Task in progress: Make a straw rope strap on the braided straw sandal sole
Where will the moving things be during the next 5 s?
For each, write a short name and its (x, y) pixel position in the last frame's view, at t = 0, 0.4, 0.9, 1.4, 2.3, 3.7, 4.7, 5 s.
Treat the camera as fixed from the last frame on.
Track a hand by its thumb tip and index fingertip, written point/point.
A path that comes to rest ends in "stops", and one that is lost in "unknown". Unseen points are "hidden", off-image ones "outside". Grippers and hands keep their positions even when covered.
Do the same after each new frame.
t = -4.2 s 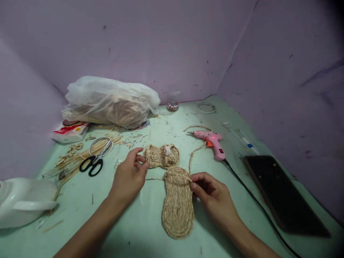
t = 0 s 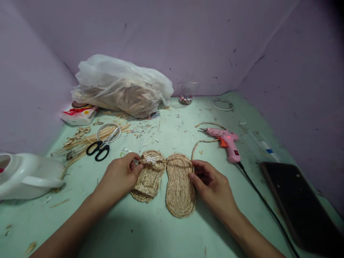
small straw sandal with white beads: (149, 176) (149, 176) (149, 176) (149, 178) (144, 169) stops
left hand: (143, 164)/(142, 163) (143, 165)/(141, 163) (143, 165)/(142, 163) (141, 167)/(140, 164) (167, 221)/(181, 200) (171, 206)/(178, 193) stops
right hand: (190, 173)/(189, 163) (190, 173)/(189, 163) (191, 175)/(191, 163) (193, 176)/(191, 164) (199, 176)/(198, 168) (196, 179)/(194, 166) (197, 180)/(194, 166) (203, 173)/(200, 164)

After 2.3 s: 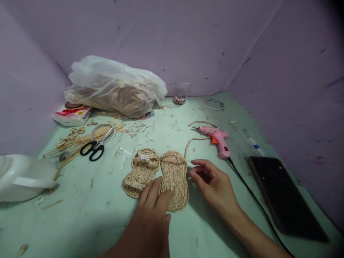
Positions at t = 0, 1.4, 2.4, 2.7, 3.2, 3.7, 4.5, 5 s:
length of straw rope: (191, 140) (191, 140) (191, 140) (191, 140) (187, 150) (204, 167) (173, 163) (179, 171)
left hand: (160, 215)/(174, 194) (165, 201)/(171, 189) (166, 201)/(173, 189) (165, 202)/(172, 188) (165, 204)/(171, 190) (164, 202)/(172, 188) (157, 170)/(152, 182) (161, 179)/(157, 189)
right hand: (191, 171)/(190, 164) (189, 174)/(187, 163) (189, 175)/(186, 163) (195, 168)/(192, 161) (196, 146)/(186, 144) (229, 162)/(222, 161) (193, 176)/(186, 169) (196, 172)/(191, 166)

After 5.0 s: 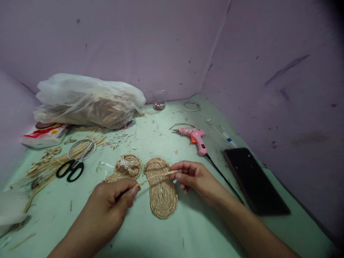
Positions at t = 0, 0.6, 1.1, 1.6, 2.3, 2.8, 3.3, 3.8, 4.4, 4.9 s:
length of straw rope: (157, 177) (157, 180) (142, 176) (133, 171) (145, 173) (148, 170) (158, 188) (159, 193) (161, 192) (152, 165)
left hand: (139, 188)/(138, 199) (141, 190)/(139, 204) (139, 186)/(139, 196) (132, 179)/(132, 184) (138, 181)/(143, 188) (133, 177)/(141, 178) (137, 187)/(148, 180) (145, 197)/(154, 188) (140, 189)/(151, 181) (140, 158)/(147, 156)
right hand: (172, 175)/(170, 170) (177, 170)/(176, 165) (179, 158)/(175, 151) (169, 153)/(169, 148) (174, 157)/(171, 149) (170, 167)/(168, 167) (170, 178)/(169, 179) (170, 178)/(167, 178) (170, 176)/(168, 177) (169, 169)/(166, 170)

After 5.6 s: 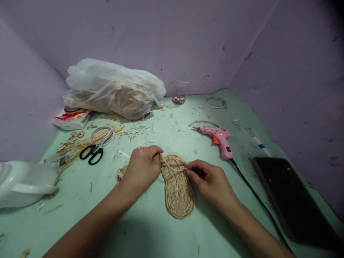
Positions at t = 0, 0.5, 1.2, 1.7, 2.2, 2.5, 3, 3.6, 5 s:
braided straw sandal sole: (178, 187) (178, 187) (178, 187) (177, 189) (189, 199) (189, 204) (190, 210) (187, 205) (183, 205)
length of straw rope: (170, 168) (172, 172) (180, 218) (182, 217) (202, 212) (188, 237) (190, 245) (200, 223) (199, 214)
left hand: (159, 155)/(165, 156) (155, 168)/(159, 175) (151, 186)/(150, 199) (159, 181)/(161, 188) (176, 180)/(177, 185) (179, 184)/(180, 187) (176, 179)/(176, 192) (172, 177)/(173, 189) (169, 184)/(170, 188)
right hand: (187, 171)/(184, 170) (187, 173)/(185, 174) (203, 173)/(195, 175) (172, 166)/(166, 156) (194, 166)/(186, 161) (184, 181)/(180, 169) (185, 176)/(184, 179) (192, 174)/(195, 181) (187, 172)/(187, 173)

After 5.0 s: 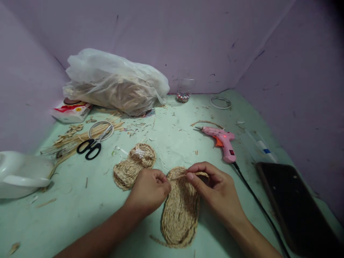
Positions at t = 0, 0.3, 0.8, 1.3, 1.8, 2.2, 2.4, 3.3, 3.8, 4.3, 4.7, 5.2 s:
braided straw sandal sole: (181, 208) (180, 208) (181, 208) (182, 210) (188, 219) (189, 223) (189, 225) (191, 230) (191, 227) (192, 232) (192, 237) (192, 231)
length of straw rope: (198, 219) (196, 225) (197, 224) (199, 223) (207, 236) (210, 239) (211, 240) (212, 244) (214, 242) (214, 246) (215, 250) (214, 245)
left hand: (167, 185)/(168, 189) (169, 185)/(169, 190) (170, 184)/(169, 190) (170, 185)/(170, 190) (177, 192)/(176, 197) (176, 192)/(175, 197) (176, 196)/(173, 199) (174, 205)/(175, 206) (175, 200)/(173, 202) (176, 206)/(175, 207) (176, 211)/(176, 212) (179, 206)/(179, 204)
right hand: (187, 173)/(187, 174) (183, 177)/(182, 177) (185, 173)/(185, 174) (187, 180)/(191, 158) (184, 190)/(181, 168) (184, 194)/(181, 171) (184, 197)/(180, 174) (184, 207)/(187, 186) (185, 200)/(188, 182) (185, 209)/(188, 185) (186, 215)/(189, 188) (184, 206)/(190, 186)

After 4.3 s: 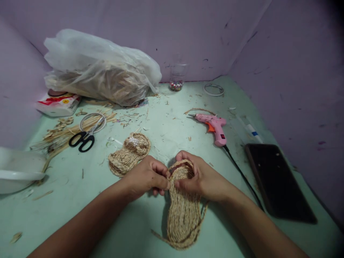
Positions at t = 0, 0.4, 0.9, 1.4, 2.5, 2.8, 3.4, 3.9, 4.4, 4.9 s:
braided straw sandal sole: (184, 206) (184, 209) (185, 205) (183, 200) stops
length of straw rope: (203, 215) (204, 218) (204, 215) (202, 210) stops
left hand: (170, 186)/(169, 187) (170, 190)/(170, 191) (173, 186)/(173, 184) (176, 181)/(172, 179) (173, 176)/(180, 179) (174, 174)/(178, 176) (172, 178)/(173, 180) (170, 178)/(172, 179) (169, 175)/(174, 181) (174, 174)/(175, 174)
right hand: (178, 188)/(181, 167) (178, 192)/(182, 169) (177, 185)/(182, 168) (179, 180)/(184, 164) (179, 176)/(182, 163) stops

